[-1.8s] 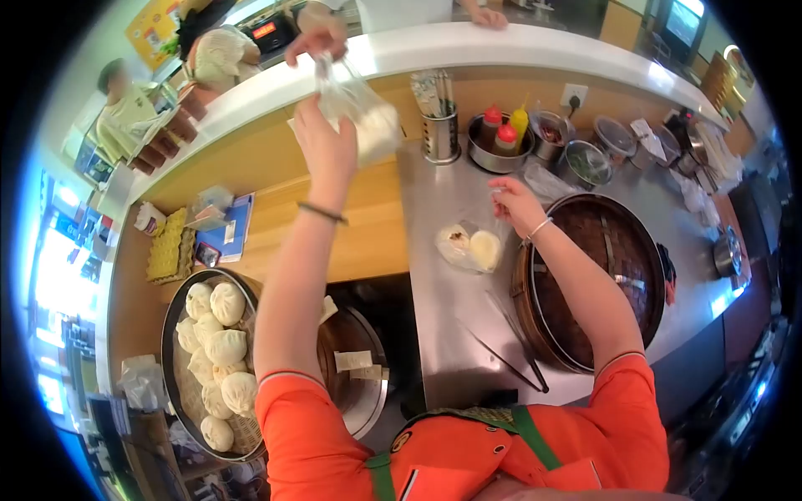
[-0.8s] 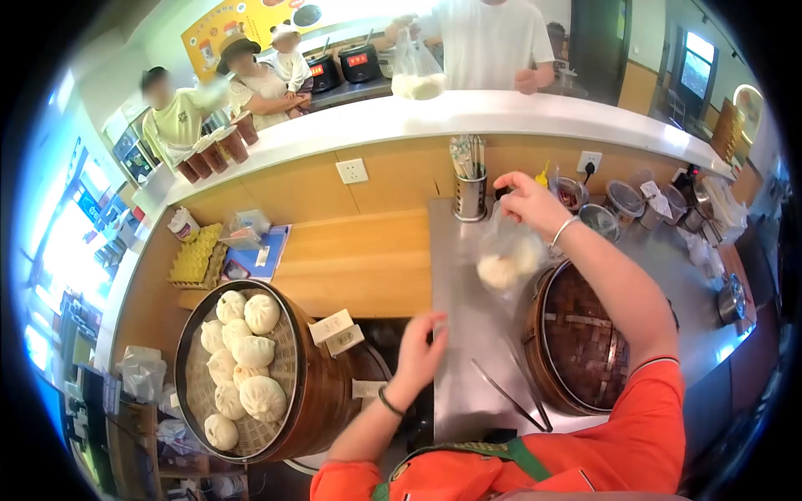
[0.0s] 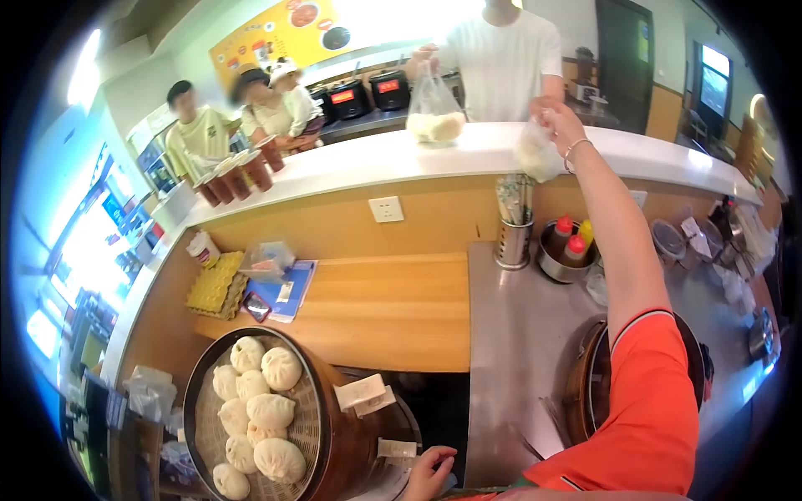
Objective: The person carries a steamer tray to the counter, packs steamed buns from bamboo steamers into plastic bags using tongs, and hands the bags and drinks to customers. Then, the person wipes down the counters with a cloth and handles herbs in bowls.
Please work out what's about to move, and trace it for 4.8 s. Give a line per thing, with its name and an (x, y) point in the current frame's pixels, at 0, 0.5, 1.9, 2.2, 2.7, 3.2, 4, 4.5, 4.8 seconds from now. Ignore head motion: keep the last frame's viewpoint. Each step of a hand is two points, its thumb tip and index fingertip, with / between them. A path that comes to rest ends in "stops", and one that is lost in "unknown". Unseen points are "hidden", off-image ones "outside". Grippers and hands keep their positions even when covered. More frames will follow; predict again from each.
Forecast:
smaller plastic bag of buns: (539, 150) (484, 111) hidden hidden hidden hidden hidden hidden hidden
metal tongs: (539, 433) (539, 433) (316, 402) (327, 398) (225, 387) (319, 451) (329, 405) (308, 376) (282, 381)
white steamed bun: (271, 411) (271, 411) (271, 411) (267, 411) (199, 391) (201, 398) stops
large pleated steamed bun: (279, 460) (279, 460) (279, 460) (279, 460) (279, 460) (287, 454) (291, 403) stops
left hand: (453, 458)/(454, 451) (467, 466)/(466, 464) outside outside outside outside outside outside outside
right hand: (542, 116)/(540, 105) (565, 360)/(559, 356) (311, 456)/(311, 410) (301, 443)/(327, 443) (214, 419)/(212, 396) outside/(298, 459) (311, 459)/(337, 447) (294, 450)/(306, 405) (273, 431)/(273, 393)

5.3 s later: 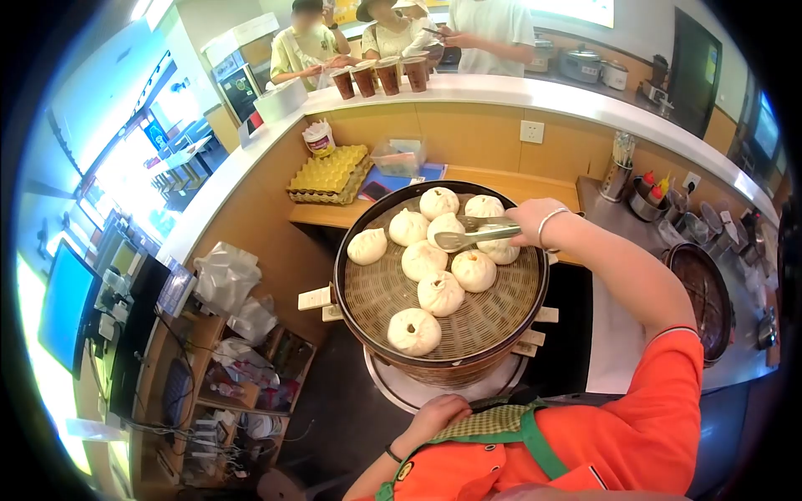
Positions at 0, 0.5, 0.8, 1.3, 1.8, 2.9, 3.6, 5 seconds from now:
metal tongs: (484, 230) (510, 207) (536, 182) (708, 311) (717, 358) (643, 209) (609, 221) (661, 320)
woven bamboo steamer lid: (699, 298) (699, 298) (699, 298) (699, 298) (689, 306) (516, 227) (438, 247) (436, 239)
left hand: (470, 413)/(466, 410) (468, 415)/(467, 412) (463, 420)/(461, 417) (494, 419)/(502, 406) (638, 361)/(640, 351) (491, 329)/(455, 302) (357, 332)/(317, 320) (385, 121)/(372, 86)
right hand: (516, 244)/(523, 226) (543, 234)/(545, 191) (556, 225)/(562, 208) (690, 329)/(705, 326) (713, 351)/(717, 357) (632, 260)/(638, 232) (607, 265)/(618, 242) (635, 374)/(642, 357)

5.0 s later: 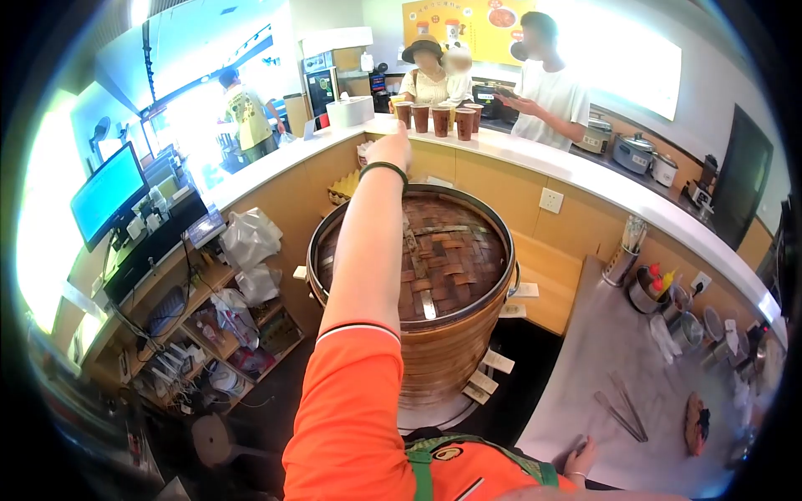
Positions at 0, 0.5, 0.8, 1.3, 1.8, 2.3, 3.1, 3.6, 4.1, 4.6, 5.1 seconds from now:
left hand: (396, 150)/(397, 122) (377, 147)/(370, 129) (368, 153)/(364, 131) (386, 198)/(396, 184) (370, 299)/(387, 278) (365, 315)/(387, 288) (389, 308)/(406, 286) (343, 326)/(344, 309) (170, 351)/(167, 341) (170, 346)/(171, 340) (185, 312)/(186, 310)
right hand: (575, 452)/(588, 438) (553, 461)/(572, 446) (552, 461)/(571, 446) (558, 453)/(563, 449) (539, 422)/(537, 420) (517, 422)/(514, 420) (521, 430)/(521, 429) (470, 433)/(472, 431) (259, 393)/(258, 390) (246, 318)/(248, 315) (243, 293)/(244, 294)

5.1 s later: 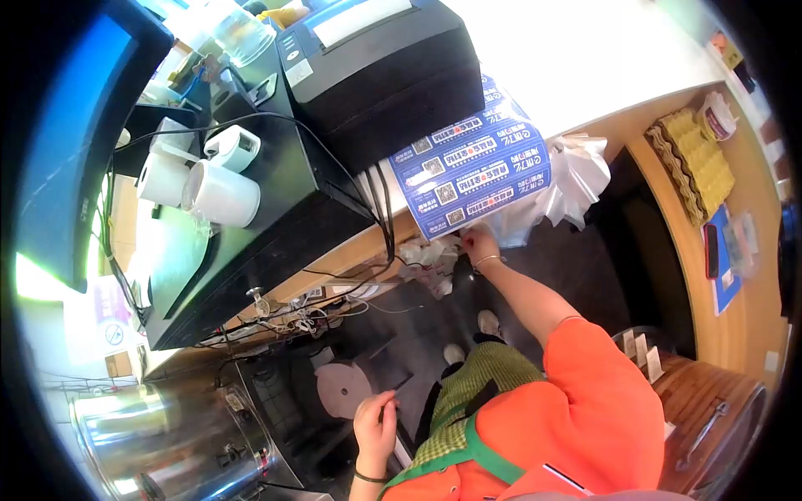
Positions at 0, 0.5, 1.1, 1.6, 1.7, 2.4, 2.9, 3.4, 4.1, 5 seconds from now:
clear plastic drink bag: hidden (497, 238) (566, 285) (700, 219) (682, 200) (698, 115) (713, 75) (703, 73) (699, 64) (717, 61)
left hand: (391, 404)/(391, 396) (438, 339)/(440, 332) (551, 318)/(549, 305) (674, 192)/(671, 191) (671, 184)/(668, 180) (691, 120)/(697, 94) (699, 65)/(696, 67) (697, 65)/(692, 55) (685, 43)/(688, 35) (709, 52)/(704, 40)
right hand: (463, 242)/(465, 241) (459, 263)/(460, 258) (564, 307)/(568, 297) (698, 216)/(704, 197) (688, 204)/(697, 178) (707, 108)/(708, 97) (717, 100)/(720, 83) (718, 87)/(720, 71) (715, 65)/(715, 65) unknown

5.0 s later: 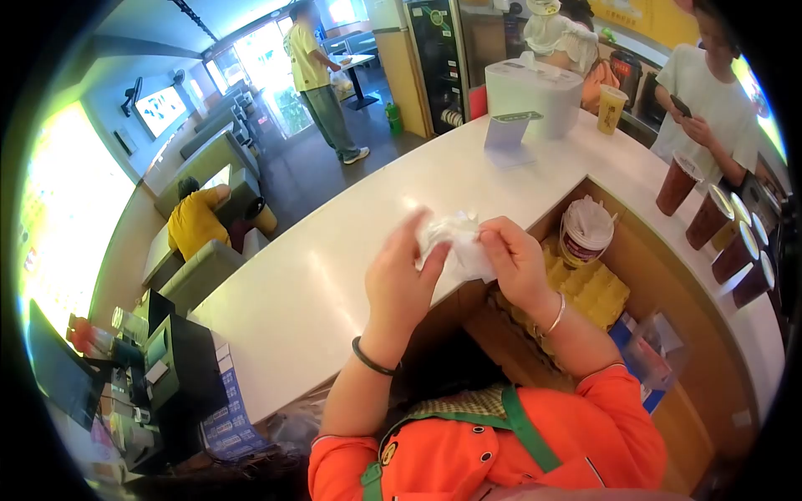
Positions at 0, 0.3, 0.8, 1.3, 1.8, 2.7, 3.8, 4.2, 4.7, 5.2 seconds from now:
clear plastic drink bag: (456, 247) (461, 228) (474, 234) (429, 229) (390, 212) (415, 203) (422, 191) (415, 185) (413, 186) (407, 197)
sealed cup of yellow drink: (610, 110) (610, 110) (610, 110) (610, 110) (610, 105) (467, 159) (420, 194) stops
wrapped drinking straw: hidden hidden hidden hidden hidden hidden hidden (485, 47) (459, 23) (427, 105)
left hand: (434, 246)/(425, 230) (410, 233)/(425, 232) (479, 248)/(481, 230) (392, 230)/(386, 197) (343, 221)/(344, 200) (402, 188)/(408, 167) (364, 185)/(358, 162) (365, 200)/(357, 169) (363, 205)/(355, 175) (357, 202)/(350, 180)
right hand: (487, 232)/(484, 241) (504, 218)/(498, 222) (459, 253)/(447, 227) (582, 119)/(591, 107) (599, 101)/(627, 102) (475, 138)/(467, 131) (455, 118)/(448, 111) (495, 60)/(494, 51) (467, 31)/(478, 23) (445, 95)/(438, 90)

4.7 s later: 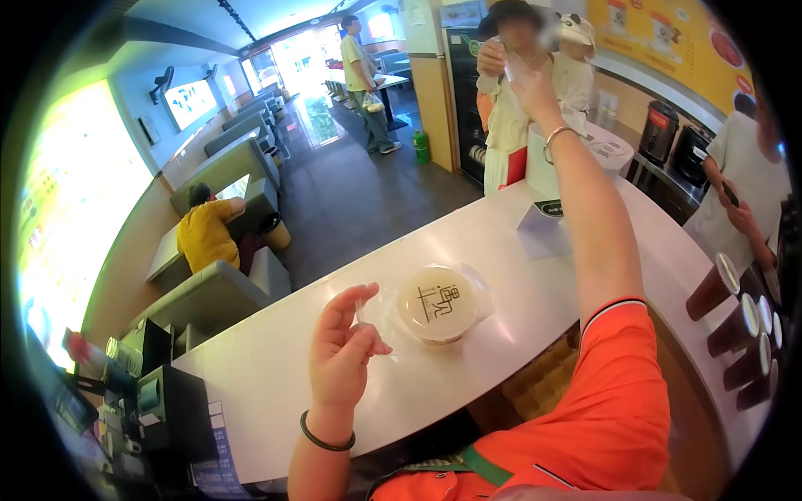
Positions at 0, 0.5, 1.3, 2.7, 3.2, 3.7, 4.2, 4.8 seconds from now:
clear plastic drink bag: (431, 308) (422, 320) (436, 326) (563, 311) (656, 218) hidden hidden hidden
sealed cup of yellow drink: (437, 306) (437, 306) (439, 318) (547, 329) (653, 229) hidden hidden hidden
wrapped drinking straw: (509, 70) (466, 243) hidden hidden hidden hidden hidden hidden
left hand: (368, 332)/(362, 289) (362, 325)/(357, 290) (387, 300)/(397, 292) (524, 406)/(608, 369) (384, 485)/(393, 461) outside/(383, 497) outside outside
right hand: (517, 81)/(531, 73) (493, 226)/(485, 214) (473, 287)/(481, 280) (661, 202)/(649, 204) (686, 151)/(679, 155) (660, 220)/(647, 214) outside outside

